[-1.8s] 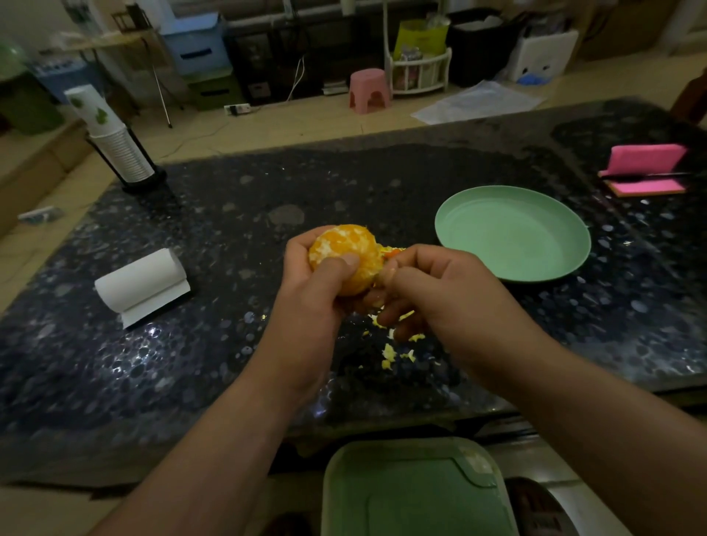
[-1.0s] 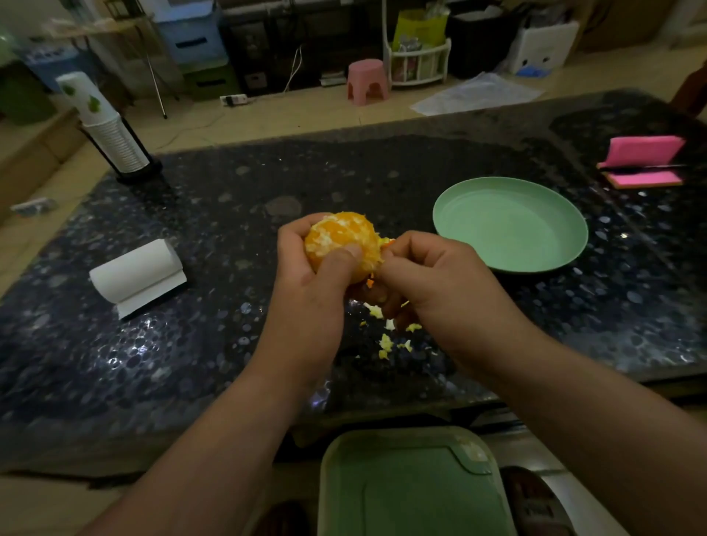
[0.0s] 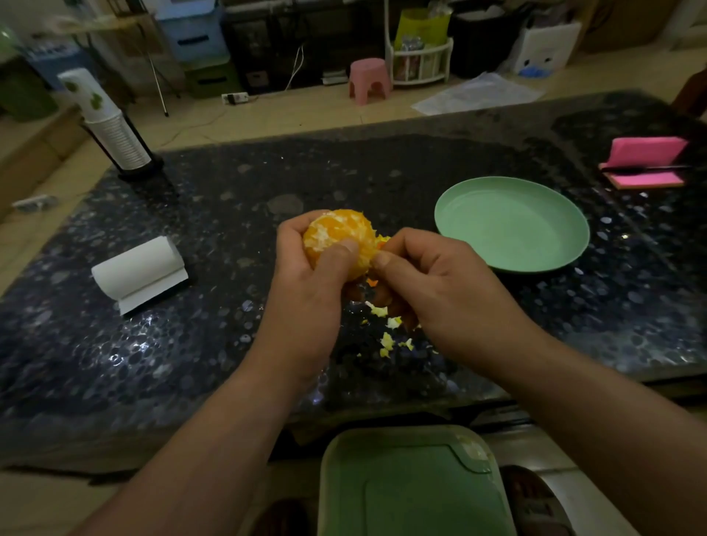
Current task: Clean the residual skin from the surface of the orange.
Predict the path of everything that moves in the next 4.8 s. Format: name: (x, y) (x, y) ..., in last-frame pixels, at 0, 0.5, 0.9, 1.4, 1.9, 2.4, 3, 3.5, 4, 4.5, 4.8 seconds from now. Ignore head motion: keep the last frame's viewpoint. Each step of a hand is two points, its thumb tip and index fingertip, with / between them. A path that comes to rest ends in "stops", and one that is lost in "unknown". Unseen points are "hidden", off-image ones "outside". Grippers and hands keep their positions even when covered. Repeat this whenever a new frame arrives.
peeled orange: (340, 244) (344, 245) (337, 243) (337, 245) (347, 246) (338, 255) (338, 262) (347, 271) (345, 271) (348, 265) (344, 265)
left hand: (346, 244)/(337, 220) (339, 242)/(345, 226) (329, 236)/(342, 224) (340, 243)/(340, 224) (355, 251)/(346, 223) (319, 238)/(359, 240) (336, 246)/(349, 244) (353, 267)/(362, 253) (355, 267)/(359, 250) (345, 258)/(358, 247) (351, 265)/(352, 235)
right hand: (378, 256)/(377, 282) (381, 260)/(388, 284) (386, 256)/(391, 283) (370, 262)/(377, 263) (380, 266)/(398, 282) (390, 265)/(391, 284) (368, 251)/(373, 260) (386, 269)/(386, 281) (378, 265)/(377, 273) (383, 267)/(382, 261) (381, 273)/(382, 269)

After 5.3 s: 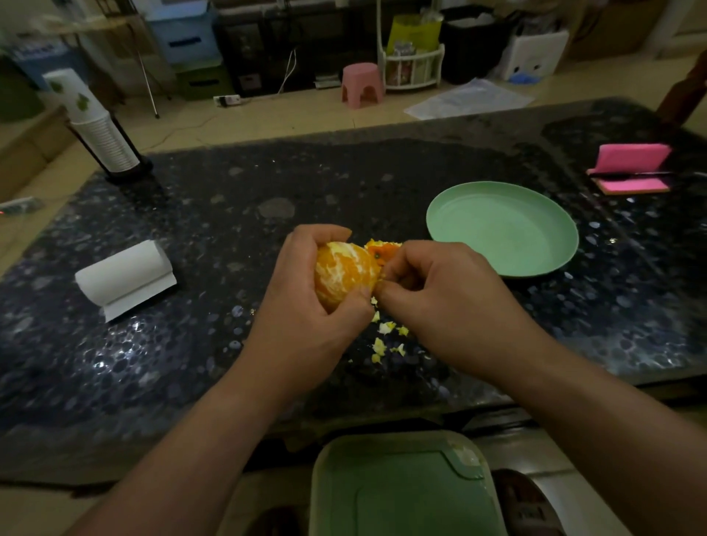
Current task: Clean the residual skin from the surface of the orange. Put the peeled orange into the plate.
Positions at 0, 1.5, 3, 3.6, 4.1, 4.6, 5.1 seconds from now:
peeled orange: (347, 275) (314, 284) (330, 284) (327, 289) (327, 291) (330, 297) (336, 297)
left hand: (364, 290)/(348, 235) (304, 257)/(345, 276) (330, 252)/(347, 266) (335, 261)/(348, 257) (335, 263)/(349, 263) (339, 272)/(356, 273) (349, 277)/(366, 269)
right hand: (382, 288)/(389, 300) (382, 300)/(390, 315) (361, 280)/(367, 278) (360, 292)/(378, 300) (358, 295)/(371, 294) (359, 302)/(378, 299) (358, 298)/(379, 303)

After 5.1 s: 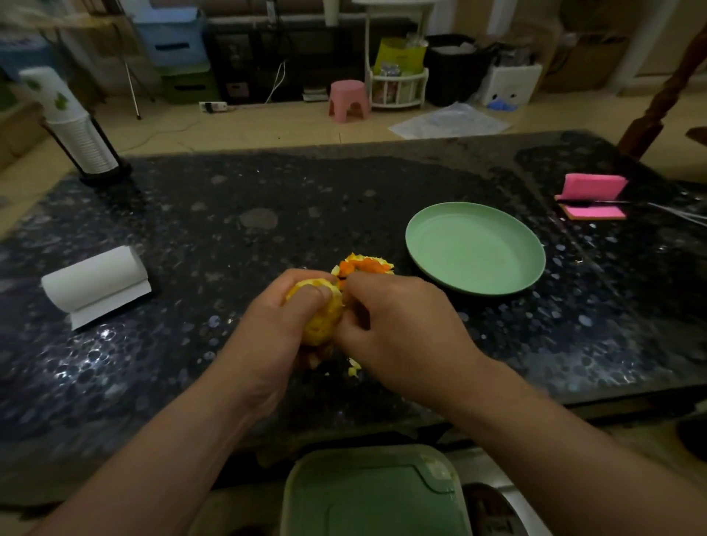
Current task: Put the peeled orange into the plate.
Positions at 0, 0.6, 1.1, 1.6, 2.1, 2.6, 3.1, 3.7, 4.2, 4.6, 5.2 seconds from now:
peeled orange: (314, 311) (308, 300) (306, 304) (311, 313) (300, 302) (299, 301) (306, 299) (298, 297) (302, 305) (306, 310) (307, 312)
left hand: (327, 292)/(344, 284) (305, 280)/(335, 272) (304, 283)/(329, 279) (325, 292)/(341, 290) (299, 276)/(328, 274) (300, 280)/(323, 271) (313, 285)/(329, 265) (289, 269)/(336, 274) (303, 273)/(328, 287) (306, 278)/(339, 301) (310, 279)/(345, 303)
right hand: (335, 312)/(355, 318) (359, 283)/(358, 303) (332, 287)/(331, 288) (348, 310)/(358, 314) (364, 295)/(355, 309) (328, 301)/(331, 302) (336, 305)/(349, 315) (352, 297)/(350, 294) (340, 303)/(348, 305) (348, 302)/(356, 309) (344, 310)/(348, 307)

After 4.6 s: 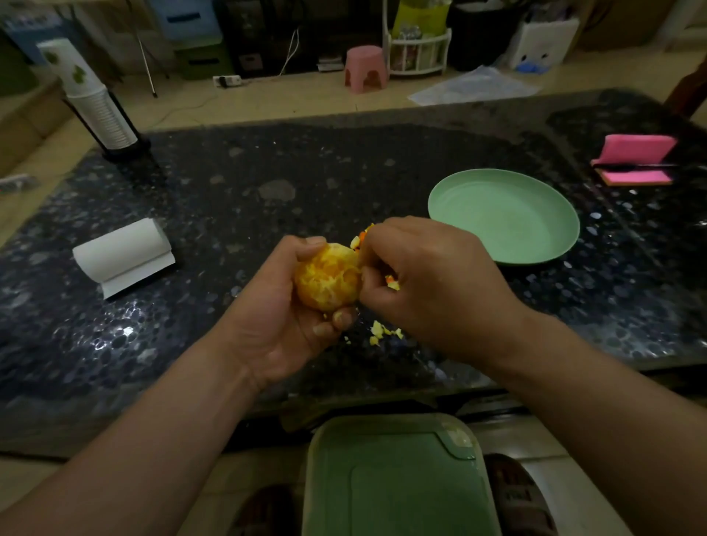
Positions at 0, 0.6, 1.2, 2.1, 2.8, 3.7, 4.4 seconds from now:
peeled orange: (328, 276) (330, 278) (346, 285) (341, 291) (343, 284) (332, 279) (329, 282)
left hand: (328, 244)/(361, 268) (333, 244)/(368, 268) (348, 255)/(364, 276) (350, 260)/(366, 279) (341, 258)/(362, 273) (326, 257)/(357, 257) (319, 250)/(364, 273)
right hand: (371, 267)/(380, 274) (367, 275)/(372, 272) (374, 282)/(390, 286) (370, 286)/(383, 290) (367, 272)/(383, 284) (366, 279)/(371, 277) (387, 249)/(386, 260)

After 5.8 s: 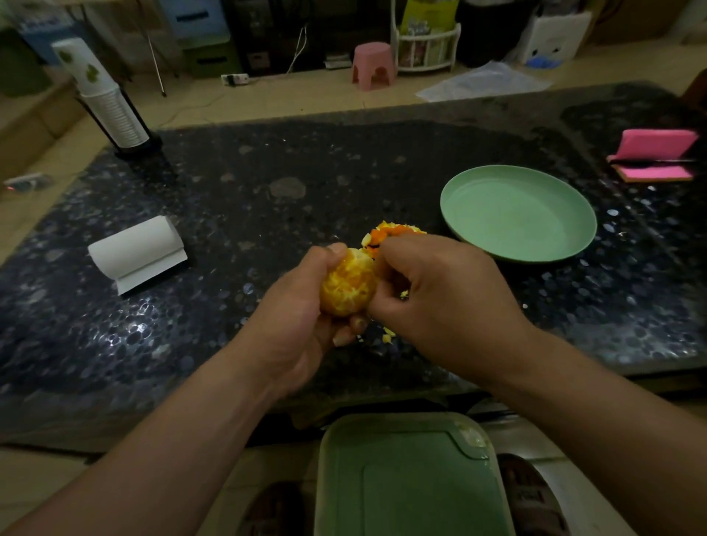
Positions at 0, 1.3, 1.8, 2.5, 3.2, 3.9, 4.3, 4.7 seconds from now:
peeled orange: (348, 283) (336, 276) (341, 283) (337, 268) (337, 277) (347, 276) (345, 277) (352, 289)
left hand: (343, 249)/(368, 276) (329, 241)/(353, 258) (334, 252)/(353, 272) (333, 256)/(351, 241) (323, 263)/(349, 246) (342, 281)/(361, 242) (340, 279)/(363, 244) (357, 280)/(377, 261)
right hand: (382, 281)/(399, 290) (372, 278)/(375, 269) (378, 277)/(390, 285) (393, 275)/(393, 280) (385, 271)/(376, 265) (379, 270)/(384, 276) (374, 278)/(376, 273) (380, 280)/(398, 288)

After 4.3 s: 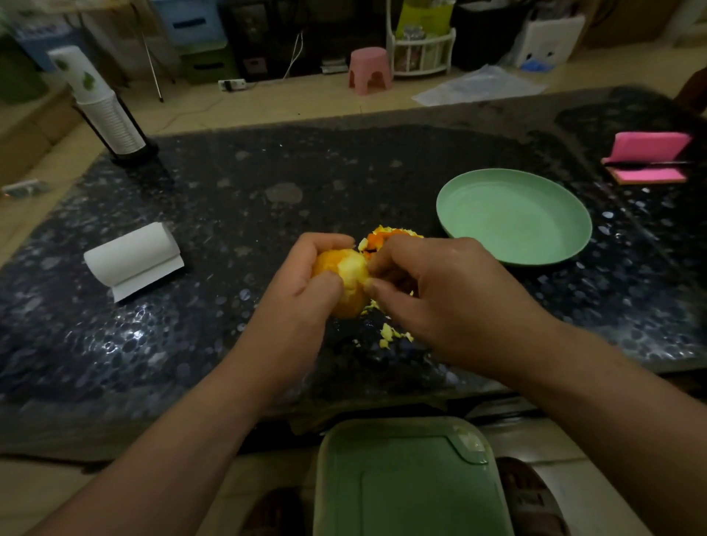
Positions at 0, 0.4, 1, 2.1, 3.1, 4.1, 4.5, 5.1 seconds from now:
peeled orange: (341, 283) (348, 295) (347, 280) (354, 295) (343, 279) (340, 281) (344, 285) (347, 292)
left hand: (336, 285)/(358, 250) (353, 287)/(373, 266) (381, 277)/(358, 232) (382, 336)/(374, 268) (351, 286)/(356, 266) (359, 310)/(350, 254) (363, 310)/(358, 260) (348, 294)/(352, 276)
right hand: (370, 284)/(372, 279) (375, 286)/(394, 294) (387, 271)/(384, 279) (387, 300)/(396, 301) (391, 280)/(389, 284) (373, 292)/(380, 299) (384, 292)/(382, 297) (395, 278)/(409, 304)

